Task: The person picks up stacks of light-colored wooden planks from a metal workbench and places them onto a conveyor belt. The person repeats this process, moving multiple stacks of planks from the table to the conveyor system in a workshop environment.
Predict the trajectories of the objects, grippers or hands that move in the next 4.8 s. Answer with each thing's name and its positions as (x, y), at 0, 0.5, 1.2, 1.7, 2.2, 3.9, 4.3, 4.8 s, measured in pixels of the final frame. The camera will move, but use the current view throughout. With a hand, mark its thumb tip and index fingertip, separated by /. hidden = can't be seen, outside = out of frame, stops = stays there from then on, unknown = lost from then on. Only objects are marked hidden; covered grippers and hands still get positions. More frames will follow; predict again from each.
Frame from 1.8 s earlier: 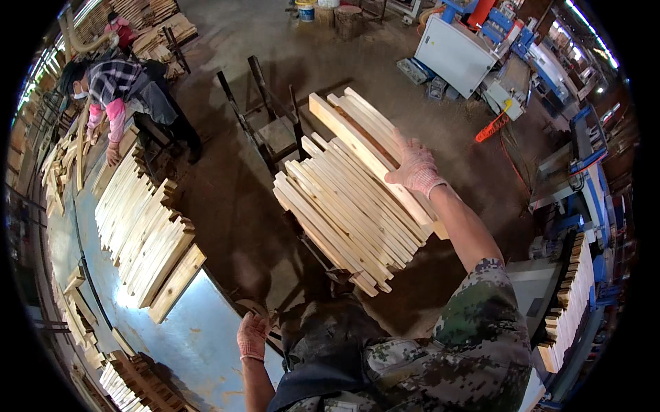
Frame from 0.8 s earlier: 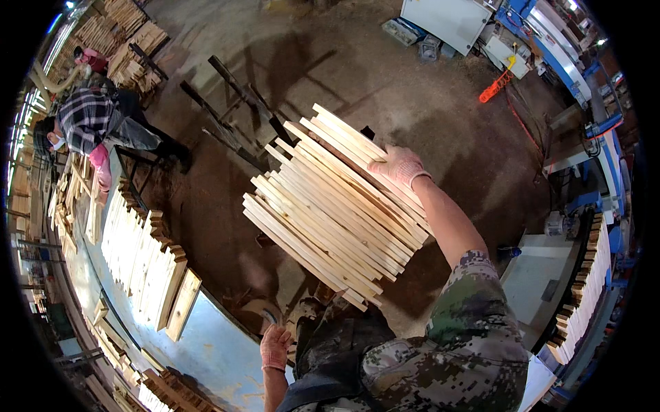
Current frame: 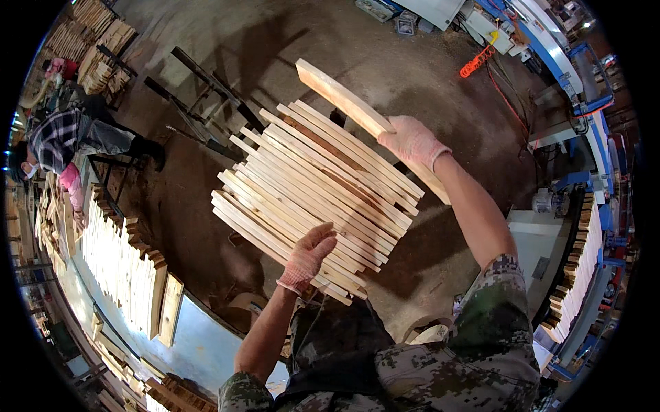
large stack of light wooden planks: (144, 290) (144, 290) (144, 290) (144, 290) (144, 292) outside outside outside
single light wooden plank: (376, 124) (347, 130) (363, 94) (363, 94) hidden hidden hidden hidden
left hand: (332, 238)/(330, 226) (268, 304)/(269, 293) (249, 347)/(251, 341) (208, 326)/(209, 322) (173, 309)/(179, 303) outside outside outside
right hand: (380, 140)/(386, 135) (367, 143)/(371, 139) (210, 200)/(204, 171) (137, 223)/(133, 202) (122, 214)/(128, 203) (143, 371)/(149, 366) outside outside

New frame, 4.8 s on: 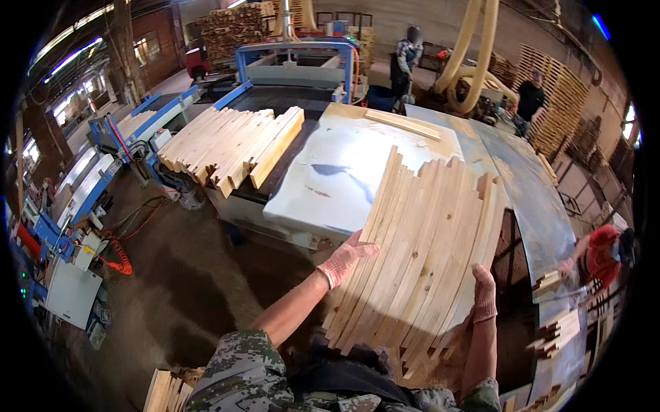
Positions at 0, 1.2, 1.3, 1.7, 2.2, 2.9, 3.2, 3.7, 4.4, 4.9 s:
large stack of light wooden planks: (418, 257) (365, 177) stops
small bundle of light wooden planks: hidden (311, 172) (307, 166) (290, 153) (295, 158) (295, 150) (306, 101) stops
left hand: (379, 248)/(378, 232) (321, 156)/(321, 166) (317, 150)/(319, 158) (274, 138)/(277, 141) (173, 150)/(162, 143) (151, 153)/(150, 155) (210, 225)/(209, 229) (213, 266)/(213, 268) (245, 200)/(256, 220) (294, 198)/(306, 200)
right hand: (481, 271)/(476, 271) (373, 154)/(383, 146) (337, 157)/(347, 153) (286, 160)/(296, 163) (307, 163)/(314, 167) (308, 164)/(305, 172) (308, 161)/(306, 166) (305, 163)/(308, 164) (297, 221)/(304, 221) (403, 256)/(413, 255)

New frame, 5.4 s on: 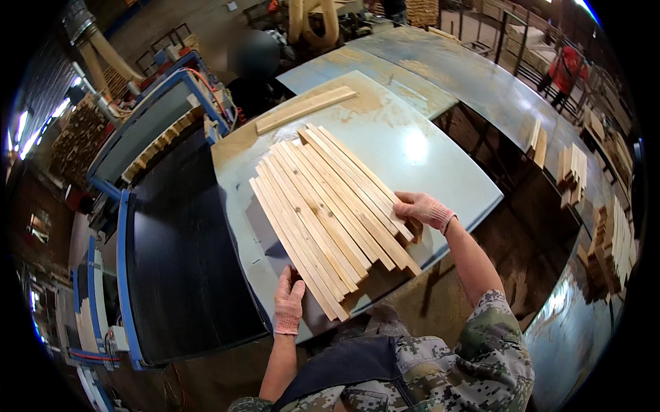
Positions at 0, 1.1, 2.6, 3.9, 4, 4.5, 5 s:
large stack of light wooden planks: (332, 211) (324, 211) (124, 302) hidden hidden hidden hidden
left hand: (302, 281)/(291, 264) (308, 272)/(299, 254) (160, 358)/(169, 344) (551, 232)/(545, 227) (555, 218)/(548, 213) (538, 170)/(529, 167) (528, 151)/(520, 144)
right hand: (398, 204)/(397, 195) (364, 168)/(378, 178) (211, 347)/(205, 341) (533, 289)/(530, 290) (543, 262)/(543, 264) (537, 175)/(535, 183) (536, 169)/(531, 174)

